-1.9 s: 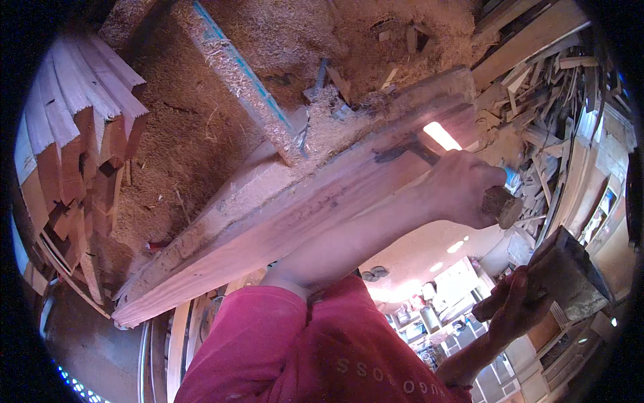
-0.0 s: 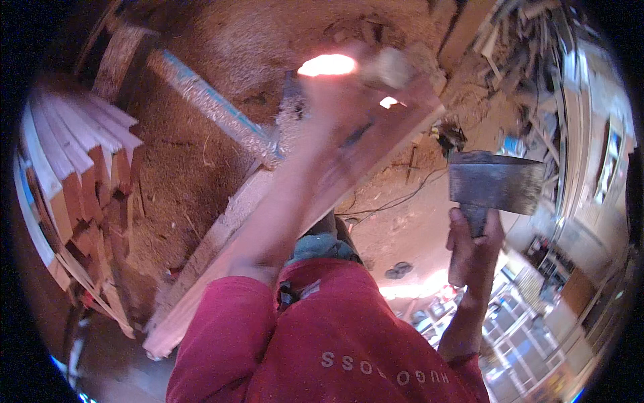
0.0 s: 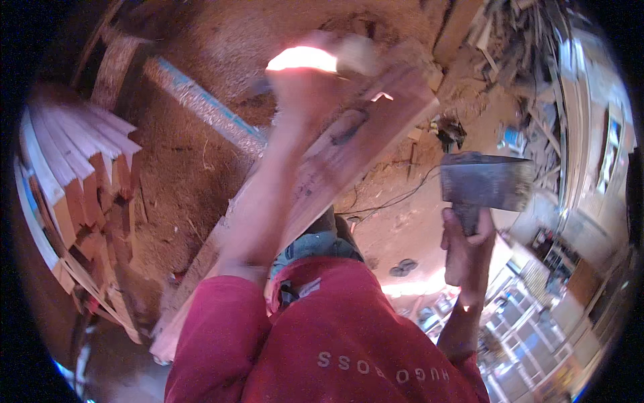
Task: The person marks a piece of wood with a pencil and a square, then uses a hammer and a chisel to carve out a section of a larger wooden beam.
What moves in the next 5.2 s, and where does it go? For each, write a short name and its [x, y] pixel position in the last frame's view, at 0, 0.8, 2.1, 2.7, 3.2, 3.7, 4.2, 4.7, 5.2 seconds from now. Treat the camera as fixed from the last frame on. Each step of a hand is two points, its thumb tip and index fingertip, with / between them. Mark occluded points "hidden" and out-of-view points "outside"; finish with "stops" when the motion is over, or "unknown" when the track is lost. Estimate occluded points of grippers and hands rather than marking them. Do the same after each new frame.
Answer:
wooden-handled chisel: [347, 60] [384, 99] [198, 279] [71, 315] [64, 270] [70, 276] stops
dark wooden mallet: [483, 187] [451, 235] [389, 246] [279, 275] [84, 296] [36, 215] [36, 226] [41, 230] [41, 230]
long reddish wooden beam: [307, 196] [307, 196] [307, 196] [307, 196] [307, 196] [225, 269] [239, 246] [239, 233] [239, 229]
left hand: [358, 69]/[339, 61] [388, 105]/[386, 106] [215, 277]/[193, 253] [92, 307]/[89, 299] [84, 271]/[80, 262] [178, 310]/[160, 304] [203, 314]/[183, 296] [200, 319]/[186, 314] [210, 327]/[200, 323]
right hand: [445, 212]/[454, 204] [426, 256]/[428, 255] [380, 265]/[384, 258] [280, 295]/[287, 294] [106, 327]/[98, 314] [48, 237]/[44, 220] [46, 252]/[39, 242] [224, 289]/[203, 276] [255, 264]/[255, 262]

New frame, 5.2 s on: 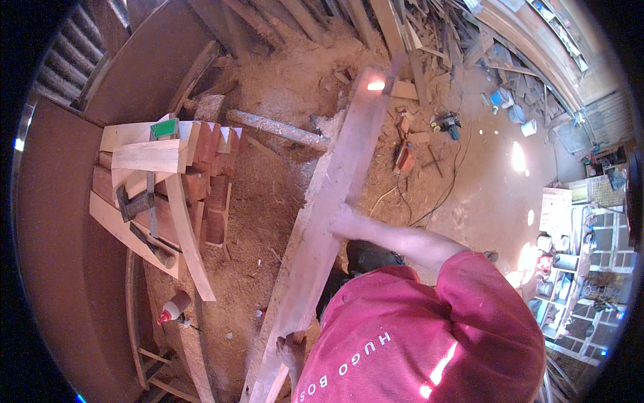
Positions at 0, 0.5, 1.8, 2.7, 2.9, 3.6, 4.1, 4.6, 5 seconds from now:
long reddish wooden beam: [320, 247] [304, 251] [286, 206] [292, 221] [306, 214] [324, 207] [310, 217] [314, 218] [317, 221]
short reddish wood piece: hidden hidden [371, 133] [401, 134] [421, 129] [350, 141] [345, 163] [350, 149] [351, 146]
left hand: [306, 340]/[294, 336] [292, 342]/[279, 337] [352, 166]/[330, 148] [343, 177]/[328, 164] [360, 162]/[344, 144] [389, 157]/[362, 146] [356, 175]/[340, 168] [359, 164]/[347, 156] [361, 160]/[349, 154]
right hand: [339, 226]/[339, 227] [324, 234]/[325, 232] [392, 176]/[393, 172] [407, 136]/[410, 136] [436, 130]/[433, 133] [397, 154]/[392, 180] [407, 127]/[403, 131] [407, 97]/[404, 101] [402, 91]/[401, 97]

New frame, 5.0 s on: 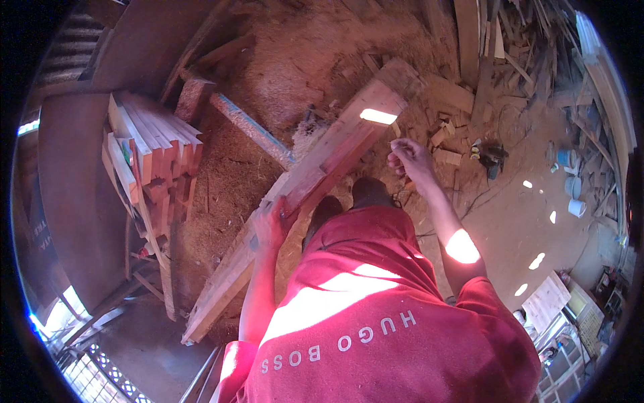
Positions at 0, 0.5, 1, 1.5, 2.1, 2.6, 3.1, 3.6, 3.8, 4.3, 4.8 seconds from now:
long reddish wooden beam: [282, 212] [282, 210] [280, 207] [280, 196] [268, 222] [268, 233] [280, 201] [274, 234] stops
short reddish wood piece: [297, 189] [296, 191] [296, 190] [295, 186] [300, 182] [299, 188] [302, 180] [308, 180] [327, 169] [270, 221] [270, 221]
black pen: hidden hidden hidden hidden hidden hidden hidden hidden hidden [131, 240] [144, 222]
left hand: [297, 212]/[284, 203] [296, 212]/[284, 202] [296, 211]/[285, 203] [296, 212]/[285, 203] [298, 209]/[287, 195] [300, 209]/[288, 195] [302, 209]/[289, 197] [301, 204]/[294, 191] [310, 200]/[299, 182] [157, 224]/[155, 222] [149, 223]/[146, 222]
right hand: [394, 144]/[392, 146] [401, 140]/[398, 142] [405, 139]/[403, 141] [391, 150]/[393, 144] [335, 168]/[323, 159] [333, 171]/[322, 161] [325, 166]/[323, 164] [344, 165]/[329, 152] [366, 146]/[356, 123] [360, 140]/[370, 130] [295, 212]/[301, 199]

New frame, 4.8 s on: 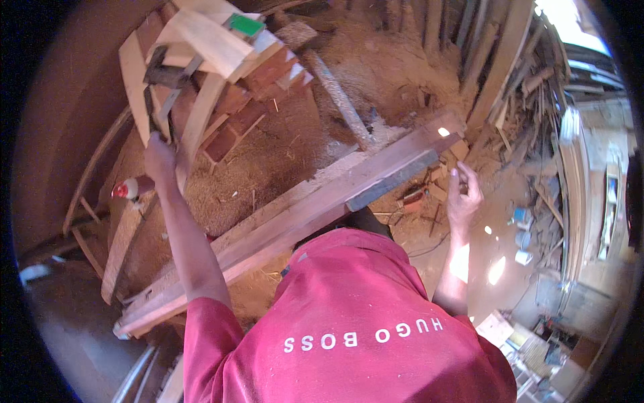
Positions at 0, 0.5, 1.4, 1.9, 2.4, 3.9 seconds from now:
short reddish wood piece: [392, 179] [392, 179] [387, 193] [390, 197] [397, 195] [399, 197]
black pen: [170, 133] [308, 179] [485, 119] [460, 100] [408, 136] [408, 141]
left hand: [168, 141]/[161, 139] [299, 177]/[285, 177] [374, 206]/[375, 185] [374, 204]/[377, 187] [387, 200]/[385, 185] [391, 195]/[389, 187]
right hand: [454, 173]/[459, 164] [408, 173]/[401, 164] [479, 122]/[469, 122] [444, 109]/[441, 108] [406, 162]/[405, 161] [409, 167]/[410, 165]

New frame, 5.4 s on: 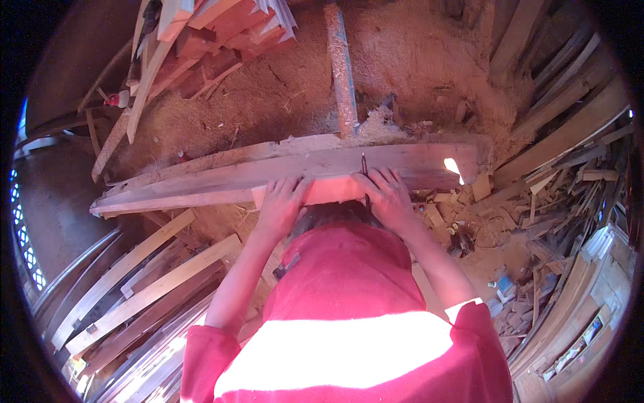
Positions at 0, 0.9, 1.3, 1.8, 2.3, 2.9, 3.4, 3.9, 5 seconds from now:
short reddish wood piece: [322, 190] [325, 186] [319, 194] [317, 191] [317, 191] [317, 191] [317, 191] [317, 191] [335, 188]
black pen: [365, 176] [378, 186] [373, 219] [355, 272] [325, 244] [332, 254] [354, 258] [380, 243] [363, 271]
green-handled try square: hidden outside outside outside outside outside outside hidden [316, 168]
pale wooden plank: hidden outside outside outside outside outside [173, 37] [163, 15] [163, 15]
left hand: [304, 210]/[310, 176] [285, 186]/[273, 150] [140, 126]/[147, 120] [160, 24]/[163, 23] outside outside outside unknown
right hand: [371, 193]/[360, 177] [361, 205]/[370, 172] [363, 200]/[371, 190] [354, 258]/[368, 249] [320, 238]/[331, 231] [333, 253]/[344, 248] [352, 252]/[363, 247] [371, 226]/[378, 217] [351, 265]/[355, 265]

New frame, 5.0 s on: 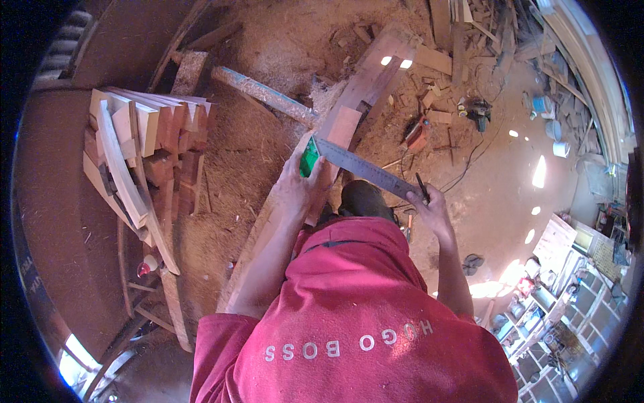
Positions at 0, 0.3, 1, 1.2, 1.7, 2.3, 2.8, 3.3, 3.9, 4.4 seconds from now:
short reddish wood piece: [332, 151] [333, 150] [331, 155] [331, 154] [330, 153] [331, 153] [330, 154] [329, 154] [319, 176] [326, 169]
black pen: [423, 188] [424, 141] [376, 135] [365, 138] [357, 139] [362, 142] [358, 142] [353, 141] [445, 109] [349, 135]
green-handled try square: [310, 157] [310, 158] [313, 158] [312, 158] [311, 158] [313, 159] [315, 158] [315, 157] [216, 166] [148, 209]
left hand: [321, 162]/[302, 153] [320, 162]/[302, 153] [327, 168]/[311, 153] [324, 166]/[306, 153] [327, 170]/[314, 151] [323, 168]/[307, 156] [328, 180]/[323, 157] [329, 172]/[315, 153] [223, 163]/[218, 161] [155, 213]/[148, 215]
right hand: [409, 194]/[413, 192] [413, 145]/[420, 142] [364, 130]/[364, 133] [354, 139]/[354, 133] [346, 141]/[343, 137] [351, 144]/[350, 139] [348, 146]/[348, 141] [345, 144]/[346, 138] [418, 107]/[415, 99] [330, 149]/[360, 134]

